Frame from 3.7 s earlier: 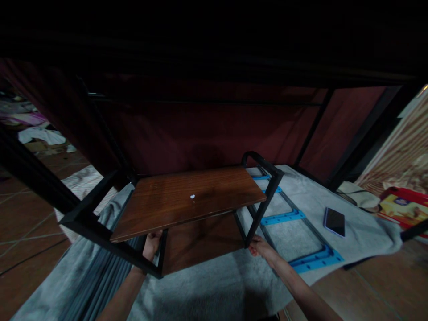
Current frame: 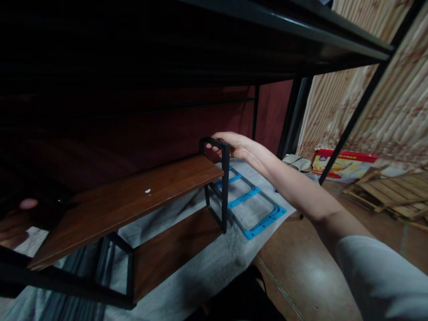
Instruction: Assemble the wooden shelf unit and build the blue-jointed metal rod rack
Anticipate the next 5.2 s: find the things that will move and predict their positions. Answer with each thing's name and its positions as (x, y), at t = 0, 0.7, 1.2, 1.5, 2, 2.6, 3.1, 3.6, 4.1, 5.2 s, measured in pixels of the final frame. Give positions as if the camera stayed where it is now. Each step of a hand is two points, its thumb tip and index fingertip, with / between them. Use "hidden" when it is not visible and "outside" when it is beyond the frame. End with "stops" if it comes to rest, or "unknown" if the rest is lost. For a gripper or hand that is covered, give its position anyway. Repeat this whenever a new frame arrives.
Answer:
two-tier wooden shelf with black frame: (147, 214) (333, 211) (337, 245) (318, 238) (304, 226) (304, 227) (305, 226) (303, 229) (304, 225) (305, 223)

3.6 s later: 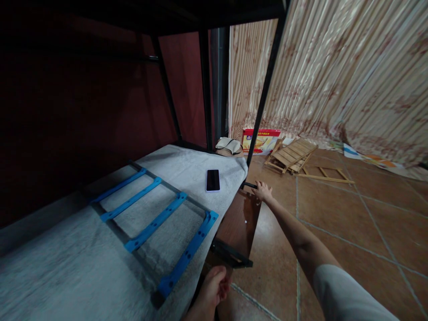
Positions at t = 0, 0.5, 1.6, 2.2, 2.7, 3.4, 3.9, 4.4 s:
left hand: (228, 266)/(225, 269) (227, 269)/(230, 255) (234, 250)/(240, 246) (225, 250)/(238, 240) (217, 272)/(234, 260) (180, 320)/(193, 301) unknown
right hand: (253, 188)/(255, 182) (254, 190)/(253, 189) (254, 187)/(252, 183) (254, 189)/(254, 180) (253, 190)/(254, 180) (242, 192)/(238, 192) (201, 211)/(199, 207) (198, 207)/(197, 204)

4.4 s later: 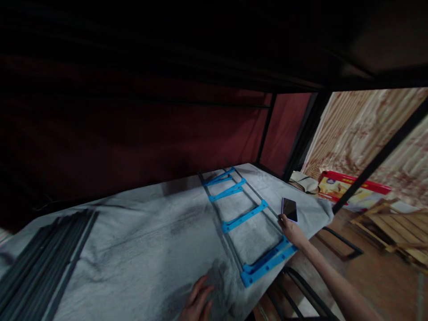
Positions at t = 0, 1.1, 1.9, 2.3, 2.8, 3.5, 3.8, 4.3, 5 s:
ladder frame with blue crossbars: (241, 214) (159, 255) (152, 263) (148, 266) (148, 267) (148, 262) (148, 265) stops
left hand: (205, 303)/(214, 291) (117, 320)/(115, 311) outside/(103, 313) outside/(97, 319) outside/(98, 319) outside/(101, 313) outside/(98, 318) outside/(97, 314) (121, 303)/(125, 282)

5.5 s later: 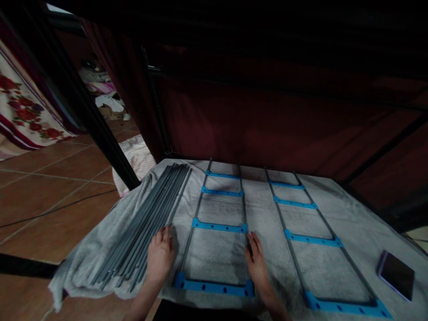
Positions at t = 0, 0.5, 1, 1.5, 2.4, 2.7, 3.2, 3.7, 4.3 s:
gray metal rod: (167, 223) (180, 220) (266, 241) (282, 201) (304, 144) (285, 133) (267, 127) (271, 123) (268, 129)
left hand: (170, 238)/(169, 228) (171, 244)/(173, 236) (225, 277)/(229, 268) (193, 231)/(190, 225) (187, 240)/(194, 233) (188, 241)/(194, 235) unknown
right hand: (248, 249)/(248, 235) (259, 272)/(256, 257) (246, 247)/(242, 244) (277, 197)/(279, 197) (263, 166)/(263, 173) (251, 164)/(251, 172) (245, 162)/(245, 170) (246, 162)/(246, 170) (255, 197)/(256, 192)

